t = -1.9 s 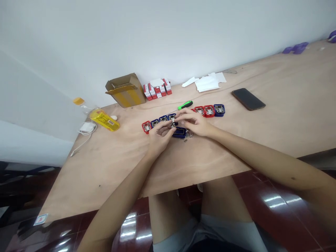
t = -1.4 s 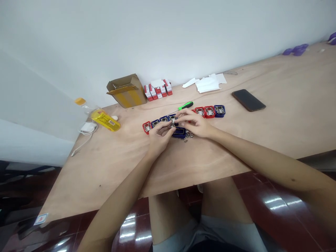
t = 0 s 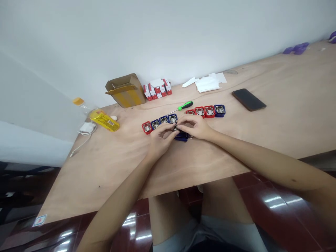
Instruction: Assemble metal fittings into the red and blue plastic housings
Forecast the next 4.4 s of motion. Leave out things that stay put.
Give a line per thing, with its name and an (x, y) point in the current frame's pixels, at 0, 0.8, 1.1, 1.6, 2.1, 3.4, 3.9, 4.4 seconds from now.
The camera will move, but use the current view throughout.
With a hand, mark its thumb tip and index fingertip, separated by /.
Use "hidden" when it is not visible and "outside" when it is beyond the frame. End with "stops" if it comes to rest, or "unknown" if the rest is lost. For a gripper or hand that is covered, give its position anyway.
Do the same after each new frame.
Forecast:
blue plastic housing with metal fitting: (181, 135) (182, 136) (181, 136) (182, 136) (182, 136) (181, 148) stops
left hand: (179, 132)/(177, 125) (179, 132)/(177, 125) (179, 132)/(176, 125) (179, 132)/(176, 125) (179, 132)/(177, 126) (180, 136)/(180, 133) stops
right hand: (178, 127)/(177, 127) (179, 128)/(178, 127) (179, 128)/(177, 126) (178, 127)/(177, 125) (178, 128)/(176, 125) (183, 134)/(180, 131) (184, 136)/(180, 133) (184, 135)/(178, 131)

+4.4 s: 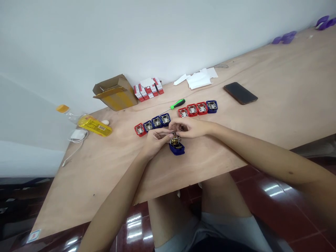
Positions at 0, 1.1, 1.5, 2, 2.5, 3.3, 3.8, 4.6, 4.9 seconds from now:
blue plastic housing with metal fitting: (177, 146) (178, 137) (176, 137) (175, 136) (175, 136) (175, 137) (177, 138) stops
left hand: (175, 136)/(174, 132) (172, 134)/(168, 127) (170, 131)/(166, 129) (168, 130)/(165, 128) (168, 130)/(165, 128) (170, 131)/(166, 129) stops
right hand: (178, 134)/(171, 132) (172, 132)/(171, 131) (173, 129)/(169, 130) (174, 128)/(167, 127) (173, 127)/(166, 128) (170, 127)/(170, 130) (170, 132)/(170, 129) stops

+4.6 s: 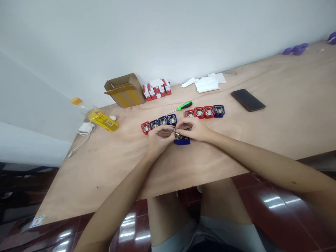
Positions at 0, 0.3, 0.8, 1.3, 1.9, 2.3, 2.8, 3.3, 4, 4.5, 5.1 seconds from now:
blue plastic housing with metal fitting: (182, 139) (182, 140) (182, 140) (182, 139) (182, 140) (182, 140) (175, 137) (181, 146) (183, 146) (176, 143) (167, 131)
left hand: (177, 132)/(174, 130) (177, 132)/(174, 130) (177, 133)/(174, 130) (177, 132)/(174, 130) (177, 132)/(174, 130) (177, 132)/(173, 130) (171, 128)/(169, 126) (181, 137)/(178, 134) (184, 137)/(178, 131) (175, 132)/(172, 129) (164, 122)/(162, 120)
right hand: (176, 131)/(176, 130) (177, 133)/(174, 128) (177, 132)/(171, 124) (177, 131)/(171, 122) (176, 131)/(172, 127) (177, 131)/(172, 128) (181, 124)/(177, 122) (185, 134)/(182, 133) (183, 135)/(178, 131) (184, 132)/(181, 135) (177, 144)/(172, 134)

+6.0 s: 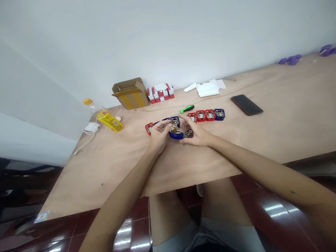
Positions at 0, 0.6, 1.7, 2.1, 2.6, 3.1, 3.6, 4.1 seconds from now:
blue plastic housing with metal fitting: (176, 132) (180, 129) (184, 118) (184, 121) (186, 121) (186, 121) (186, 121) hidden
left hand: (172, 124)/(170, 121) (182, 135)/(179, 128) (185, 153)/(177, 148) (185, 144)/(181, 143) (176, 128)/(175, 131) (161, 122)/(164, 122) (170, 126)/(171, 125) (178, 125)/(176, 117)
right hand: (179, 141)/(178, 116) (182, 133)/(182, 129) (187, 123)/(180, 114) (184, 124)/(179, 116) (187, 117)/(184, 119) (174, 142)/(174, 141) (179, 138)/(180, 140) (181, 126)/(182, 129)

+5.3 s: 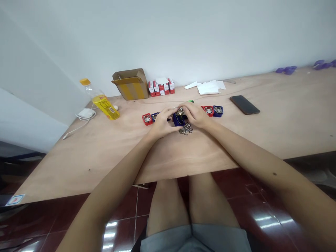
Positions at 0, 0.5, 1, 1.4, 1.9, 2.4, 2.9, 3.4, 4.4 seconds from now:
blue plastic housing with metal fitting: (180, 118) (187, 120) (184, 119) stops
left hand: (183, 126)/(181, 110) (184, 115)/(181, 110) (181, 112)/(180, 107) stops
right hand: (184, 108)/(177, 109) (182, 106)/(183, 105) (181, 108)/(182, 113) (180, 110)/(180, 112) (182, 109)/(177, 106) (184, 107)/(177, 107) (184, 108)/(176, 109) (180, 109)/(177, 110) (180, 110)/(179, 110)

